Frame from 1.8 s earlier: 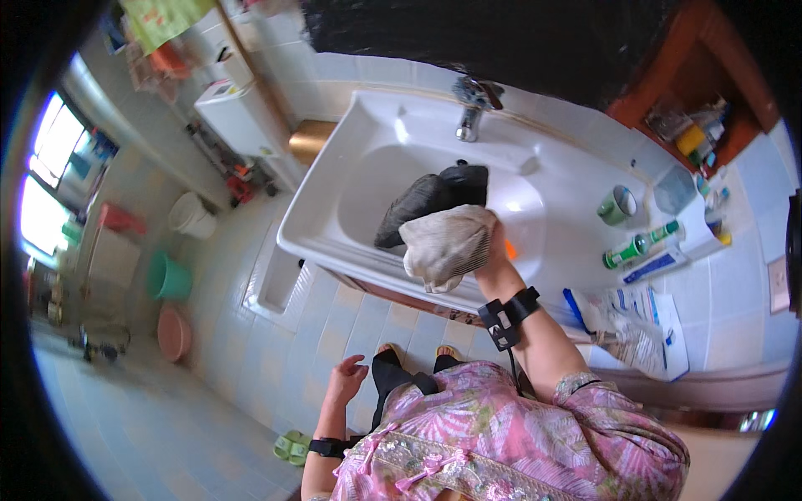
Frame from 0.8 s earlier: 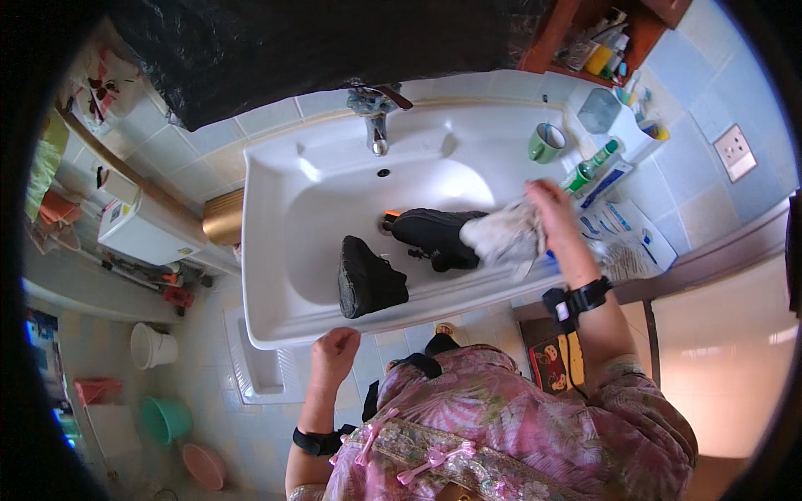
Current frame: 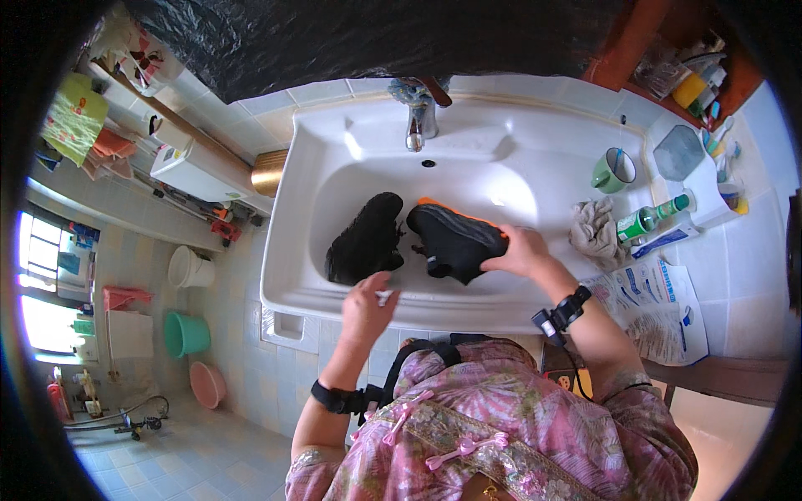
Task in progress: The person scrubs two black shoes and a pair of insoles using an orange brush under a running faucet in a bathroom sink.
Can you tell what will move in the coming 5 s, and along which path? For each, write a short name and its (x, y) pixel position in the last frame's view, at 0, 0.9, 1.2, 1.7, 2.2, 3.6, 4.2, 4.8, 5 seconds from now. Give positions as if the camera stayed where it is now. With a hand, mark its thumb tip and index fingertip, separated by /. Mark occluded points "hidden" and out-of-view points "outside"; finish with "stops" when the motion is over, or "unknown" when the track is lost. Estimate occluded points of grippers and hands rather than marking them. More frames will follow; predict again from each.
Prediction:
black shoe: (456, 239) (401, 236) (405, 233) (403, 233) (401, 233) (410, 236) stops
orange scrub brush: (441, 205) (441, 205) (441, 205) (441, 205) (441, 205) (441, 205) (441, 205) (462, 208) (463, 212)
left hand: (397, 292)/(385, 275) (394, 266)/(365, 229) (399, 255)/(369, 226) (389, 253)/(366, 225) (384, 249)/(359, 225) (401, 271)/(376, 234) stops
right hand: (486, 268)/(497, 235) (444, 123)/(449, 94) (435, 124)/(440, 95) (743, 193)/(760, 170) (749, 207)/(769, 188) (442, 109)/(437, 88) (442, 103)/(437, 88) (477, 222)/(473, 207) (481, 232)/(477, 219)

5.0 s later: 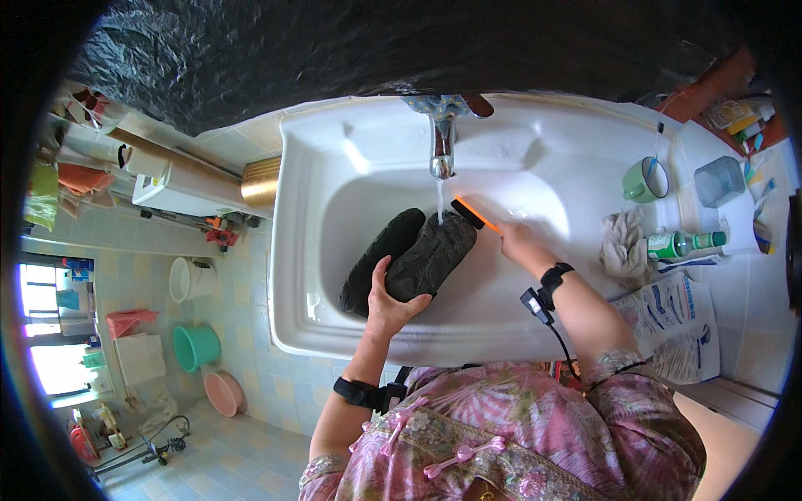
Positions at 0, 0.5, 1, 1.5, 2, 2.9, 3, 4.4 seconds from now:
orange scrub brush: (481, 217) (467, 222) (463, 238) (450, 266) (485, 228) (468, 223) (463, 225) (469, 221)
right hand: (503, 240)/(498, 225) (486, 234)/(479, 223) (485, 256)/(477, 244) (482, 278)/(472, 264) (496, 246)/(490, 238) (483, 243)/(476, 234) (478, 248)/(472, 239) (483, 242)/(480, 230)

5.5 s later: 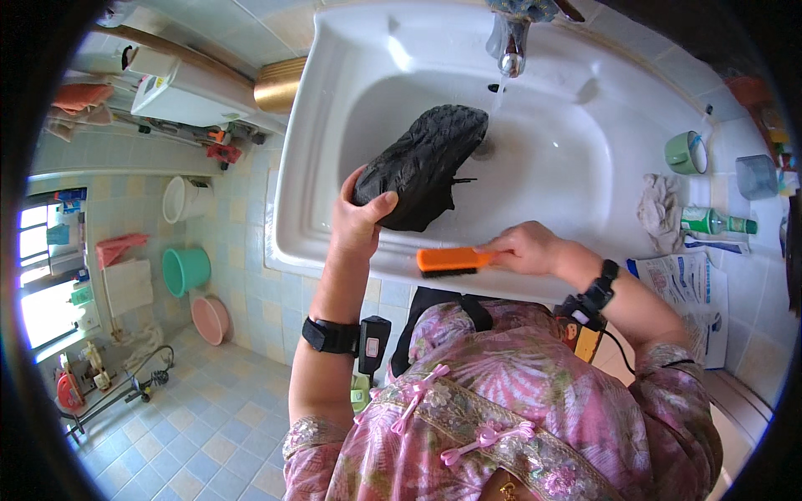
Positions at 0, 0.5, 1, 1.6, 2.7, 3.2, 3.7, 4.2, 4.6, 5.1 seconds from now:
black shoe: (420, 163) (463, 172) (475, 184) (476, 164) (494, 158) (494, 172) (486, 176) (500, 182) (494, 189) (502, 195)
orange scrub brush: (464, 259) (556, 145) (539, 151) (475, 175) (555, 162) (553, 146) (520, 156) (542, 166) (549, 164) (551, 177)
left hand: (393, 194)/(371, 167) (445, 192)/(422, 170) (428, 175)/(441, 178) (422, 154)/(445, 161) (482, 189)/(459, 146) (468, 223)/(466, 182) (459, 231)/(464, 188) (471, 227)/(492, 210) (485, 179)/(456, 166) (496, 192)/(476, 184)
right hand: (497, 260)/(483, 250) (572, 174)/(569, 159) (544, 174)/(540, 159) (509, 195)/(501, 175) (569, 187)/(566, 172) (561, 169)/(556, 158) (543, 181)/(538, 173) (558, 188)/(554, 176) (562, 185)/(559, 179) (560, 199)/(558, 188)

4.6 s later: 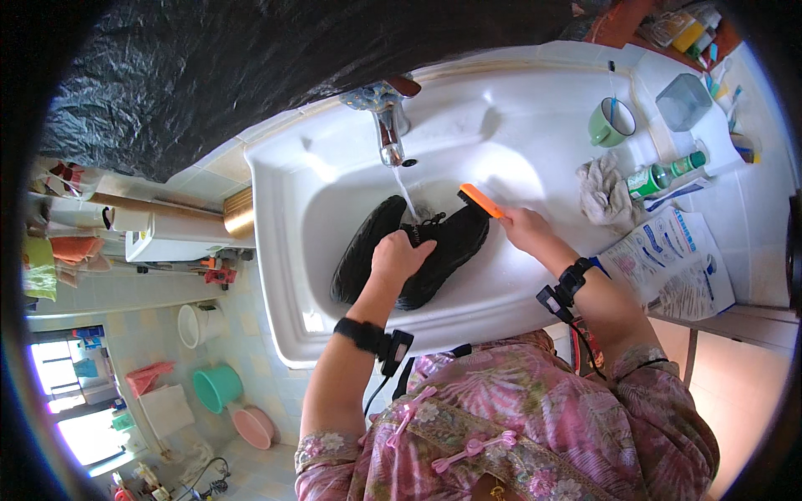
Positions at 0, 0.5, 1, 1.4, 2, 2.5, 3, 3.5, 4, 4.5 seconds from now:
black shoe: (442, 250) (450, 253) (446, 252) (428, 224) (400, 236) (402, 242) (406, 245) (407, 236) (402, 237) (400, 238)
orange scrub brush: (485, 204) (494, 214) (480, 218) (475, 187) (431, 202) (433, 205) (440, 200) (439, 204) (414, 195) (408, 187)
left hand: (430, 246)/(404, 243) (442, 254)/(425, 253) (453, 249)/(432, 255) (418, 235)/(417, 244) (403, 247)/(407, 257) (419, 255)/(421, 273) (423, 263)/(424, 273) (403, 249)/(412, 259) (369, 249)/(382, 243) (366, 250)/(382, 245)
right hand: (503, 218)/(500, 213) (510, 229)/(504, 220) (496, 237)/(489, 223) (488, 208)/(483, 190) (455, 226)/(444, 210) (461, 217)/(453, 208) (460, 223)/(452, 210) (462, 224)/(451, 205) (441, 215)/(430, 195) (439, 210)/(423, 190)

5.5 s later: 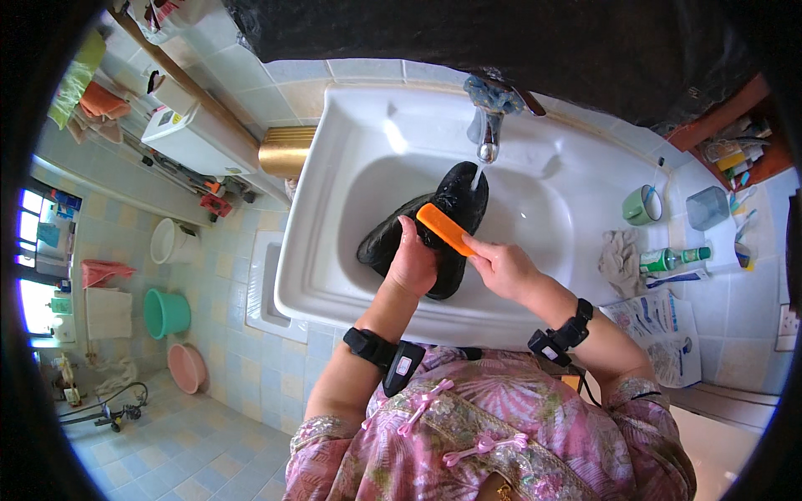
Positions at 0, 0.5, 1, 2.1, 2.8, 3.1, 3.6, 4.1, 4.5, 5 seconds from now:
black shoe: (451, 225) (454, 231) (507, 221) (481, 205) (450, 200) (438, 213) (442, 220) (445, 232) (450, 234) (441, 249)
orange scrub brush: (451, 233) (493, 208) (561, 200) (499, 196) (484, 225) (454, 189) (433, 175) (461, 205) (487, 197) (488, 249)
left hand: (402, 214)/(449, 215) (455, 268)/(440, 255) (488, 208)/(503, 205) (438, 174)/(469, 184) (393, 171)/(426, 174) (405, 186)/(421, 186) (416, 192)/(419, 193) (415, 201)/(423, 203) (432, 213)/(432, 206) (401, 224)/(411, 221)
right hand: (474, 253)/(466, 230) (506, 234)/(504, 213) (563, 235)/(569, 212) (518, 218)/(512, 199) (495, 250)/(492, 229) (473, 222)/(469, 200) (460, 204)/(452, 182) (487, 226)/(481, 205) (503, 220)/(500, 205) (503, 262)/(502, 257)

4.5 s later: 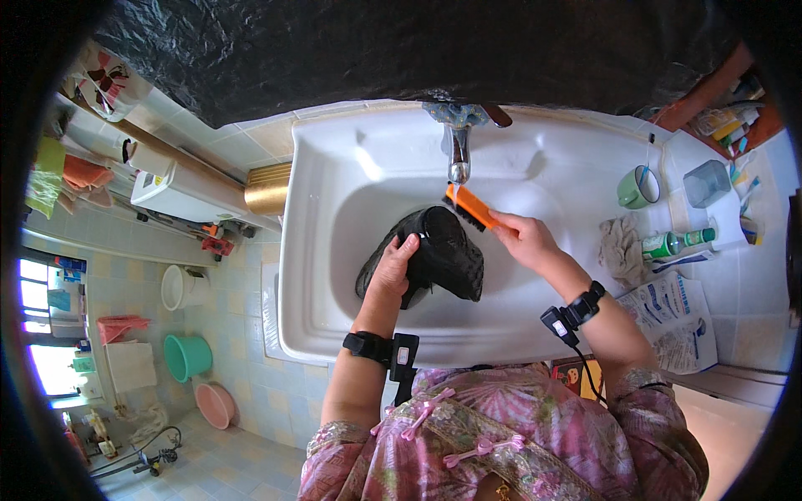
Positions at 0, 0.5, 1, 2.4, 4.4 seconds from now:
black shoe: (442, 253) (435, 270) (426, 290) (446, 277) (381, 237)
orange scrub brush: (475, 209) (485, 259) (496, 247) (493, 252) (483, 251)
left hand: (419, 238)/(421, 226) (391, 251)/(402, 246) (399, 291)/(401, 283) (447, 293)/(427, 280) (400, 274)/(388, 258)
right hand: (494, 231)/(489, 215) (502, 271)/(500, 265) (507, 261)/(503, 248) (509, 265)/(504, 256) (499, 251)/(496, 245)

